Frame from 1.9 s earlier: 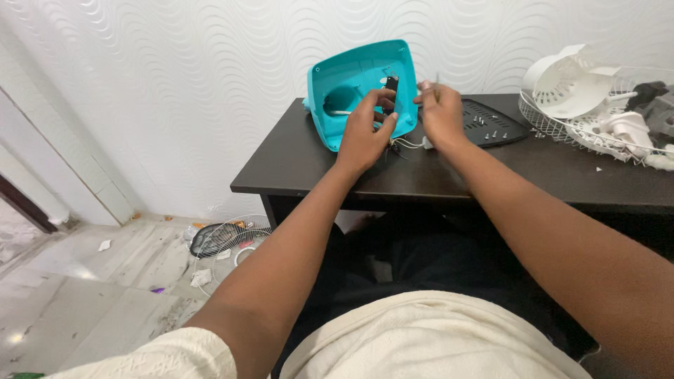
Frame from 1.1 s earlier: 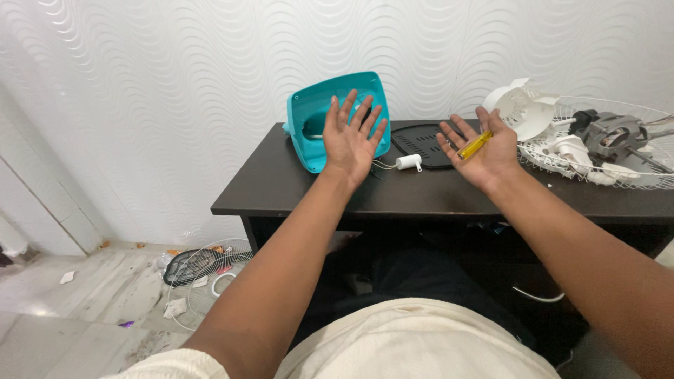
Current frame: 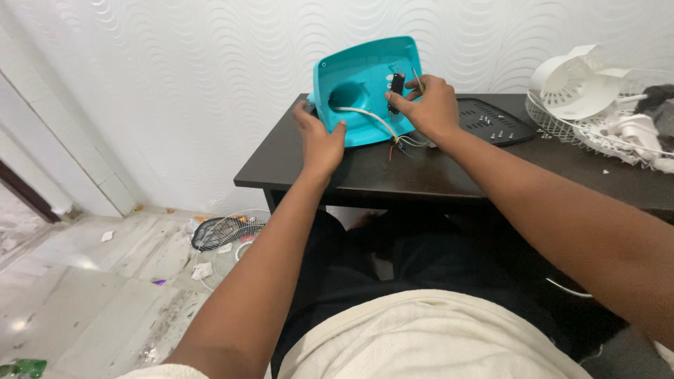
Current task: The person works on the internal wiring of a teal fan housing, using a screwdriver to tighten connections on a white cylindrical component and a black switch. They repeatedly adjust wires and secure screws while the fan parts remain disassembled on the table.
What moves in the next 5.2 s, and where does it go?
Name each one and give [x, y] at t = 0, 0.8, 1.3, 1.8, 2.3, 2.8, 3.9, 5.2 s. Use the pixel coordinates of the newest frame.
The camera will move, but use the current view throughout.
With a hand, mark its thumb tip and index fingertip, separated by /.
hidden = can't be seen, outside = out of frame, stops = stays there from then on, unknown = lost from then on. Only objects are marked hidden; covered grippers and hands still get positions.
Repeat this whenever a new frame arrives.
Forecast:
teal fan base housing: [368, 92] [343, 80] [371, 88] [369, 91] [373, 92] stops
yellow screwdriver: [420, 85] [433, 100] [399, 117] [440, 97] [430, 102] [434, 99] [437, 101] [430, 120]
black push-button switch: [396, 92] [394, 102] [363, 129] [406, 103] [399, 104] [396, 104] [402, 103] [396, 102]
white cylindrical capacitor: [431, 142] [431, 142] [431, 142] [431, 142] [431, 142] [431, 142] [407, 126] [448, 167]
white cable with wire ends: [371, 115] [350, 103] [341, 132] [369, 117] [370, 117] [368, 117] [372, 120] [390, 107]
left hand: [343, 117]/[303, 91] [281, 77]/[286, 83] [327, 91]/[332, 96] [325, 97]/[328, 102] [329, 98]/[332, 103] [328, 101]/[333, 107] [331, 101]/[335, 104] [325, 101]/[331, 105]
right hand: [389, 98]/[410, 90] [398, 102]/[401, 106] [369, 129]/[374, 129] [409, 105]/[417, 100] [403, 106]/[408, 101] [409, 94]/[417, 105] [416, 114]/[407, 101] [415, 144]/[425, 125]

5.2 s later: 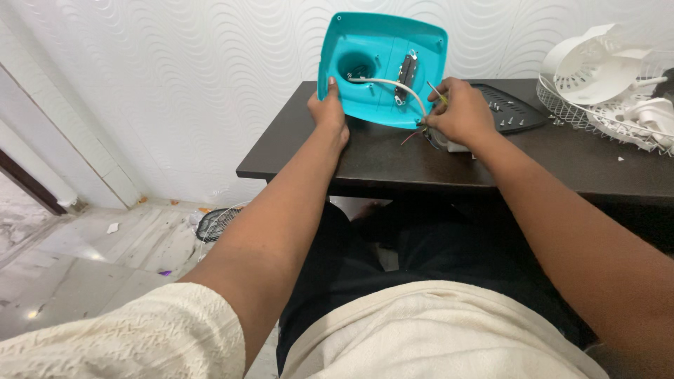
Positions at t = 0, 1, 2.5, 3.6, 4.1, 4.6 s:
teal fan base housing: [382, 68] [389, 66] [395, 67] [356, 53] [374, 62] [382, 70]
yellow screwdriver: [440, 97] [411, 61] [450, 99] [509, 35] [456, 91] [418, 91]
black push-button switch: [405, 78] hidden [417, 79] [380, 51] [398, 67] [407, 86]
white cylindrical capacitor: [457, 146] [408, 125] [407, 139] [481, 27] [427, 81] [389, 89]
white cable with wire ends: [398, 84] [378, 67] [395, 84] [393, 42] [379, 68] [376, 43]
left hand: [331, 78]/[337, 82] [342, 77]/[348, 85] [344, 76]/[345, 77] [311, 83]/[317, 83] [322, 81]/[331, 82] [330, 78]/[337, 88]
right hand: [424, 123]/[434, 103] [395, 75]/[400, 68] [424, 102]/[446, 103] [477, 26]/[467, 20] [422, 90]/[415, 81] [385, 108]/[396, 66]

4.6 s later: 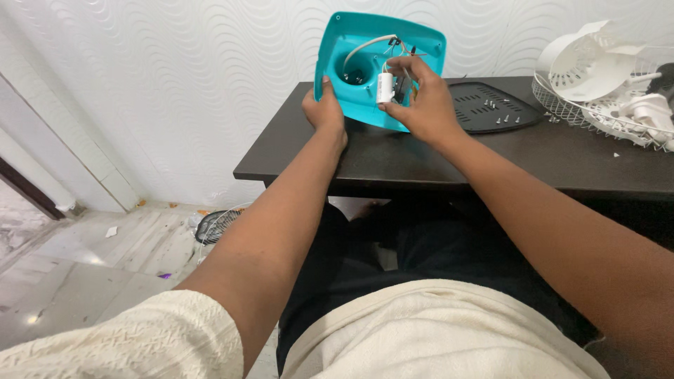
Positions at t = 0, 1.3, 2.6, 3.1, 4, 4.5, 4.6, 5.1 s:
teal fan base housing: [377, 69] [372, 72] [380, 68] [383, 69] [391, 69] stops
yellow screwdriver: [413, 89] [396, 112] hidden [418, 78] [414, 69] [399, 76] stops
black push-button switch: [402, 84] [392, 70] [403, 66] [406, 61] [416, 55] stops
white cylindrical capacitor: [384, 87] [389, 116] [380, 126] [380, 120] [373, 127] [373, 138] stops
white cable with wire ends: [371, 42] [373, 81] [371, 75] [376, 72] [373, 74] [379, 76] stops
left hand: [326, 77]/[333, 87] [364, 86]/[363, 82] [329, 84]/[310, 73] [331, 76]/[327, 76] [353, 74]/[336, 72] [360, 78]/[350, 75] [356, 79]/[349, 75] [355, 79]/[348, 76]
right hand: [380, 107]/[391, 65] [387, 119]/[379, 118] [374, 127]/[379, 117] [396, 84]/[402, 74] [391, 81]/[397, 79] [392, 89]/[399, 88] stops

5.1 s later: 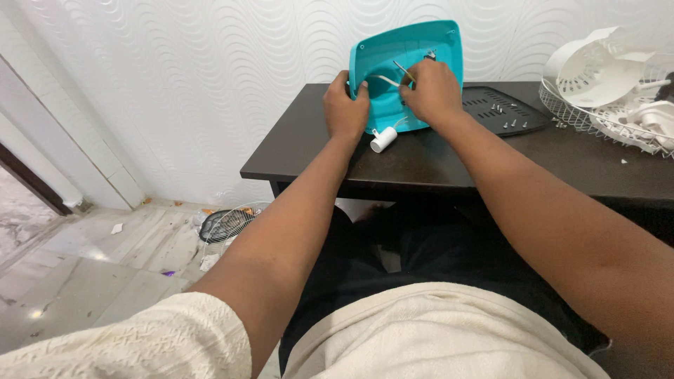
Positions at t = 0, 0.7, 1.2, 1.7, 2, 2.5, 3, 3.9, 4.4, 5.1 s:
yellow screwdriver: [408, 75] [431, 89] [452, 101] [452, 114] [464, 99] [469, 86] [440, 65] [441, 79] [432, 80] [441, 76]
black push-button switch: [430, 57] [432, 78] [434, 71] [433, 71] [430, 67] [412, 71] [423, 55] [429, 62] stops
white cylindrical capacitor: [383, 139] [396, 145] [413, 107] [420, 125] [430, 108] [438, 95] [402, 80] [403, 84] [404, 81] [398, 82]
white cable with wire ends: [388, 80] [401, 92] [396, 73] [392, 84] [404, 97] [384, 96] [374, 104] hidden hidden hidden
left hand: [364, 82]/[357, 79] [365, 83]/[356, 79] [369, 91]/[344, 49] [409, 103]/[410, 98] [405, 102]/[395, 102] [383, 103]/[378, 100] [386, 110]/[373, 100] [392, 97]/[396, 76] [387, 92]/[396, 76] [390, 95]/[391, 80]
right hand: [405, 90]/[407, 87] [380, 158]/[395, 138] [413, 121]/[417, 81] [431, 131]/[408, 108] [433, 116]/[425, 97] [429, 102]/[433, 91] [400, 81]/[412, 69] [404, 82]/[413, 79] [414, 69]/[413, 81] [432, 61]/[416, 78]

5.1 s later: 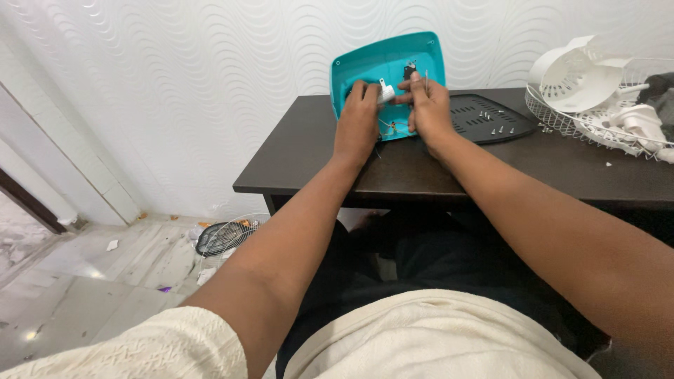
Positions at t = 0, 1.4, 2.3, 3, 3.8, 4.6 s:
yellow screwdriver: [427, 85] [522, 112] [433, 83] [433, 87] [437, 87] [429, 72]
black push-button switch: [410, 73] [410, 87] [408, 73] [410, 74] [410, 74] [409, 66]
white cylindrical capacitor: [385, 93] [385, 94] [387, 99] [393, 103] [395, 104] [390, 97]
white cable with wire ends: hidden hidden hidden hidden [350, 104] [365, 119]
left hand: [378, 105]/[379, 91] [378, 107]/[378, 92] [382, 110]/[382, 94] [387, 115]/[389, 99] [390, 116]/[391, 100] [346, 83]/[311, 63]
right hand: [418, 71]/[403, 88] [513, 134]/[519, 126] [398, 86]/[400, 86] [402, 96]/[404, 90] [403, 96]/[407, 92] [393, 82]/[396, 81]

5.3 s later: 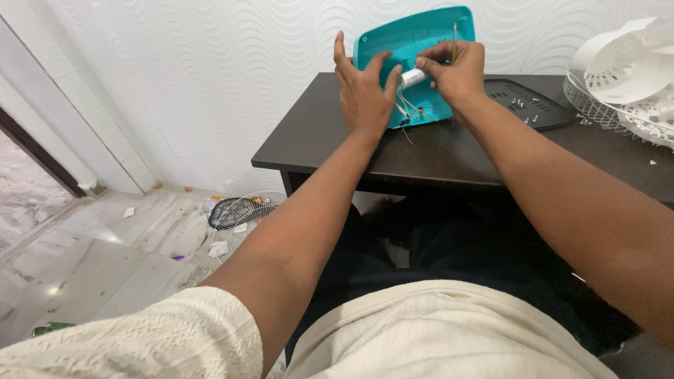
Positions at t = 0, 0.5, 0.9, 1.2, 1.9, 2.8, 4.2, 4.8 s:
yellow screwdriver: [455, 51] [452, 48] [448, 47] [439, 42] [439, 38] [462, 58] [441, 55] [426, 56]
left hand: [400, 69]/[388, 53] [409, 93]/[399, 78] [409, 94]/[399, 79] [410, 92]/[399, 76] [406, 88]/[393, 78] stops
right hand: [418, 61]/[420, 59] [415, 60]/[417, 59] [416, 61]/[418, 60] [413, 59]/[414, 56] [408, 62]/[412, 58] [457, 71]/[442, 64] [431, 63]/[436, 49] [434, 53]/[453, 60]

